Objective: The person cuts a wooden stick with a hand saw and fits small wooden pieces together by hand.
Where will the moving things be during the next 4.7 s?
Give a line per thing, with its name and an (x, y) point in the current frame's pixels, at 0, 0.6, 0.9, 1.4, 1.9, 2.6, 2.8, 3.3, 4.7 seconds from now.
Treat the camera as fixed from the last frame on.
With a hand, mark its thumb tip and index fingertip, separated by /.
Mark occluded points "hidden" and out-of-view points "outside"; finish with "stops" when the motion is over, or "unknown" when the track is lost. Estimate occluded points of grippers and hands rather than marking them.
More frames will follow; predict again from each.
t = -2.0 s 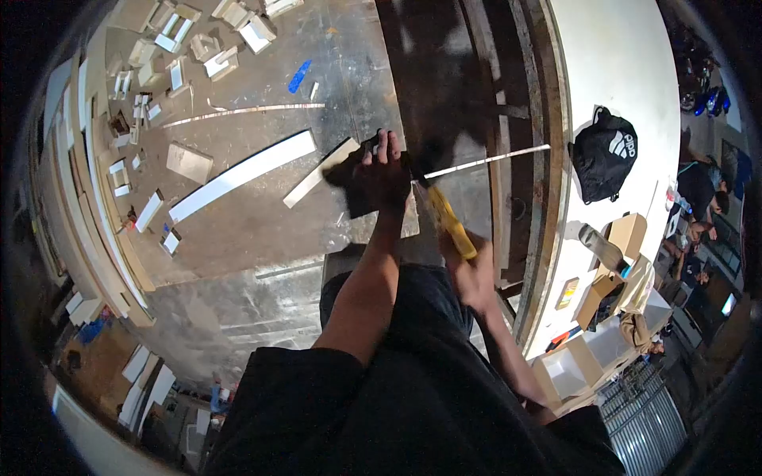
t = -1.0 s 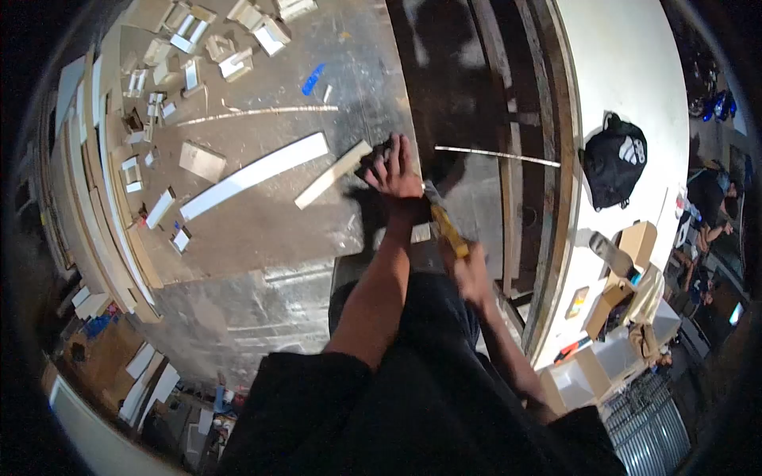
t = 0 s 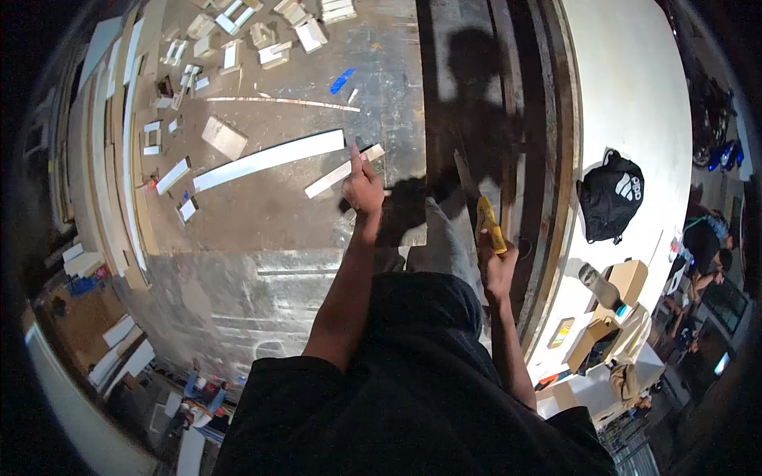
hand saw with yellow handle: (479, 202) (471, 189) (424, 176) (380, 166) (363, 152) stops
short wooden stick piece: (357, 144) (343, 193) (336, 220) (255, 287) (247, 312) (173, 282) (153, 271) (140, 257) (140, 253)
left hand: (364, 160)/(354, 142) (382, 208)/(370, 207) (340, 230)/(345, 227) (260, 303)/(254, 290) (250, 322)/(246, 315) (175, 287)/(169, 280) (152, 276)/(151, 270) (133, 252)/(139, 251) (135, 249)/(136, 243)
right hand: (484, 232)/(482, 248) (462, 259)/(470, 256) (425, 263)/(424, 245) (371, 253)/(378, 236) (343, 236)/(351, 219) (175, 282)/(172, 275) (153, 269)/(153, 266) (145, 263)/(145, 258) (145, 261)/(143, 251)

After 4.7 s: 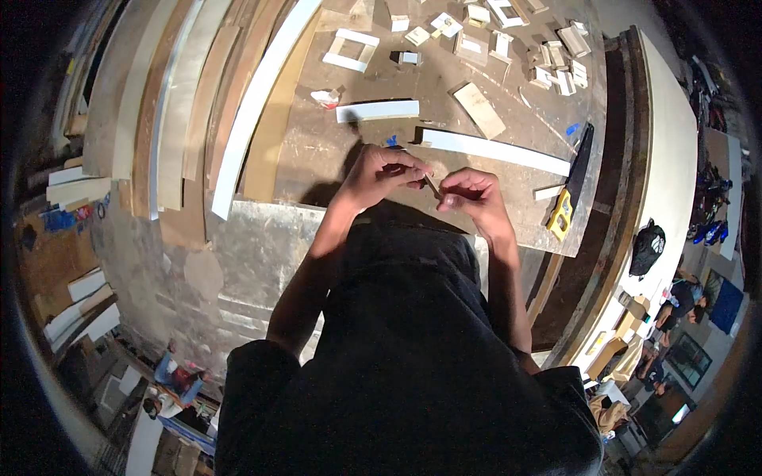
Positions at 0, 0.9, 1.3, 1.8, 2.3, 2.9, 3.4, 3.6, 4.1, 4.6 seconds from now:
short wooden stick piece: (431, 186) (426, 194) (423, 163) (409, 154) stops
left hand: (422, 175)/(426, 169) (421, 175)/(426, 155) (353, 166)/(351, 157) (340, 184)/(338, 180) (343, 185)/(340, 182) (345, 185)/(340, 178) (397, 172)/(394, 144) (399, 170)/(395, 146) (397, 169)/(399, 145) (387, 172)/(377, 141)
right hand: (445, 201)/(442, 186) (435, 208)/(426, 181) (428, 179)/(424, 160) (416, 169)/(411, 147) (415, 164)/(408, 144) (414, 167)/(408, 145) (413, 167)/(409, 145) (414, 168)/(409, 146) (415, 164)/(410, 143) (418, 155)/(415, 147)

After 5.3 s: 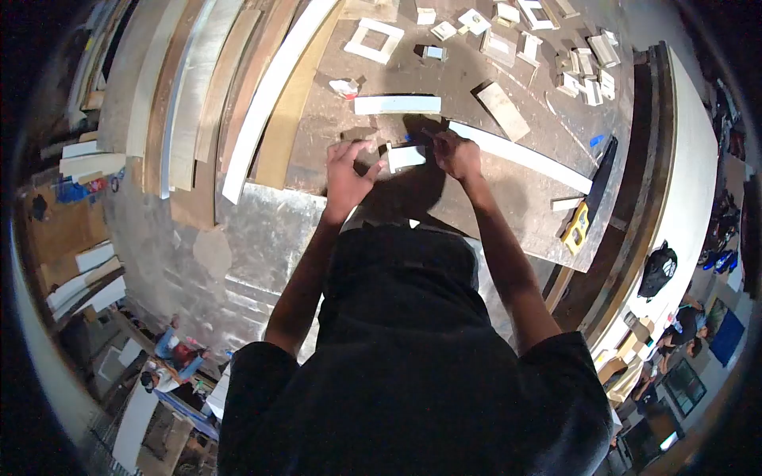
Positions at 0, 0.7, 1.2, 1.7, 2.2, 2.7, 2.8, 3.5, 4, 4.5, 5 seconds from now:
short wooden stick piece: (431, 145) (395, 149) (337, 181) (257, 130) (247, 115) (256, 120) (256, 118) (324, 70) (439, 111) (525, 191) (532, 211)
flat glue spreader stick: hidden hidden hidden (338, 84) (352, 78) (357, 78) (364, 75) (440, 83) (534, 165) (565, 239) (575, 275)
left hand: (381, 163)/(371, 142) (397, 162)/(397, 152) (333, 178)/(331, 178) (259, 140)/(256, 130) (244, 124)/(248, 120) (251, 129)/(254, 124) (249, 125)/(253, 118) (311, 70)/(321, 45) (411, 111)/(415, 90) (498, 189)/(505, 144) (504, 224)/(512, 176)
right hand: (438, 144)/(438, 133) (421, 180)/(431, 166) (380, 105)/(386, 85) (344, 83)/(347, 79) (359, 74)/(366, 74) (371, 65)/(375, 62) (377, 61)/(380, 61) (462, 83)/(472, 81) (552, 175)/(564, 160) (583, 249)/(605, 243) (597, 279)/(610, 281)

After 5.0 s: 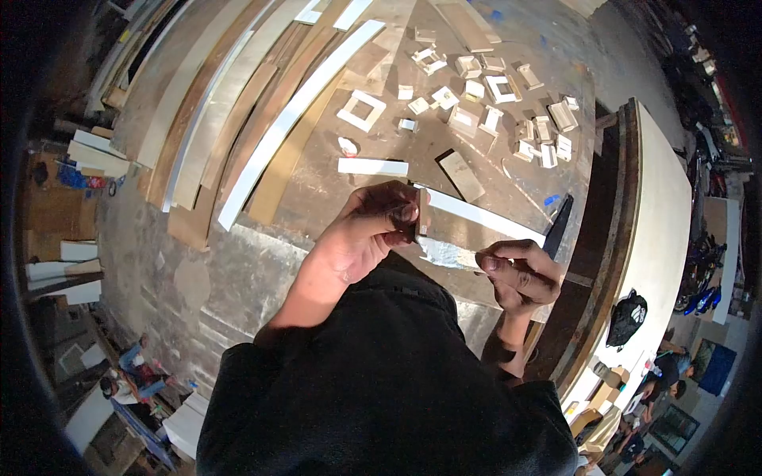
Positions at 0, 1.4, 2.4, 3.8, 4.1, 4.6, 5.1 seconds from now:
short wooden stick piece: (421, 214) (437, 223) (438, 222) (425, 200) (426, 198) (429, 186) (428, 185)
flat glue spreader stick: (456, 256) (467, 230) (463, 228) (462, 229) (457, 224) (457, 210) (455, 210)
left hand: (400, 220)/(410, 194) (426, 230)/(431, 216) (423, 221)/(433, 213) (406, 198)/(414, 182) (408, 198)/(413, 184) (415, 188)/(416, 175) (419, 191)/(418, 177)
right hand: (478, 261)/(484, 258) (498, 221)/(496, 231) (487, 213)/(490, 228) (476, 248)/(488, 224) (473, 243)/(480, 221) (477, 236)/(471, 224) (477, 232)/(460, 227)

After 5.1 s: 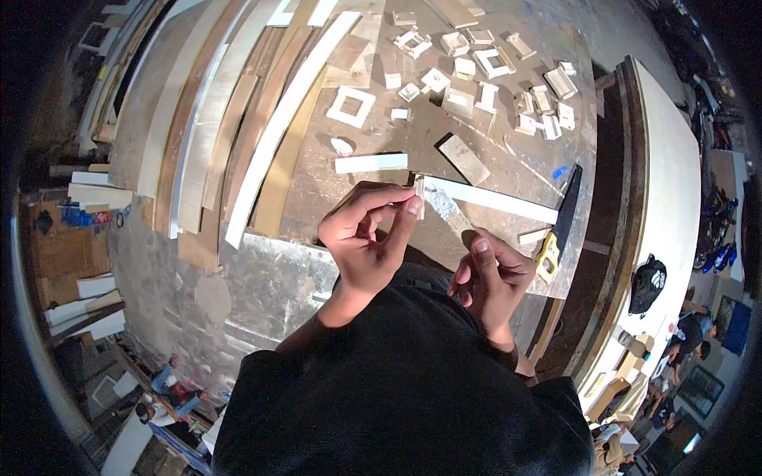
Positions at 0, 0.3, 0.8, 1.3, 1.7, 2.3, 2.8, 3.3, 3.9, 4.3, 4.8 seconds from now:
short wooden stick piece: (419, 196) (416, 194) (427, 211) (415, 213) (410, 207) (411, 204) (414, 207) (423, 232) (422, 231) (420, 231) (415, 224)
flat glue spreader stick: (454, 217) (464, 207) (468, 218) (461, 215) (456, 206) (456, 194) (458, 205) (467, 215) (476, 215) (478, 212) (463, 215)
left hand: (411, 204)/(407, 190) (405, 197)/(403, 182) (407, 203)/(418, 194) (394, 212)/(403, 200) (388, 207)/(398, 192) (393, 199)/(403, 188) (389, 202)/(401, 193) (411, 229)/(415, 218) (404, 229)/(409, 213) (399, 230)/(407, 212) (397, 221)/(405, 205)
right hand: (479, 239)/(462, 233) (487, 235)/(472, 223) (479, 240)/(490, 220) (478, 239)/(488, 217) (473, 230)/(480, 205) (477, 214)/(482, 191) (477, 223)/(484, 204) (497, 207)/(489, 222) (507, 213)/(497, 219) (514, 212)/(503, 219) (499, 207)/(489, 215)

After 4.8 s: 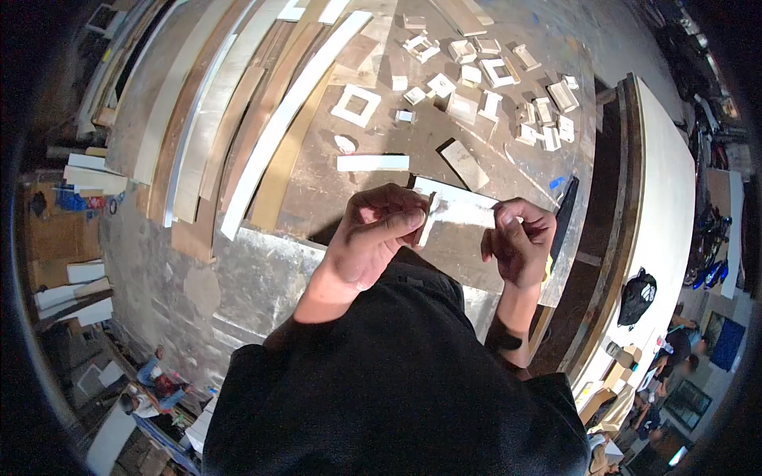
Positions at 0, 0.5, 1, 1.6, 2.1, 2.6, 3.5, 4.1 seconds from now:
short wooden stick piece: (427, 221) (427, 203) (420, 205) (417, 219) (419, 220) (420, 214) (422, 216) (425, 224)
flat glue spreader stick: (472, 215) (465, 223) (469, 216) (464, 205) (462, 200) (461, 213) (470, 206) (463, 220)
left hand: (411, 217)/(419, 202) (411, 203)/(417, 188) (402, 203)/(407, 189) (396, 218)/(401, 201) (395, 221)/(398, 201) (395, 208)/(410, 199) (408, 216)/(411, 201) (414, 224)/(415, 211)
right hand: (506, 210)/(496, 218) (495, 216)/(486, 225) (498, 209)/(490, 217) (500, 198)/(491, 205) (498, 194)/(489, 204) (501, 207)/(490, 200) (506, 198)/(498, 199) (494, 208)/(488, 213)

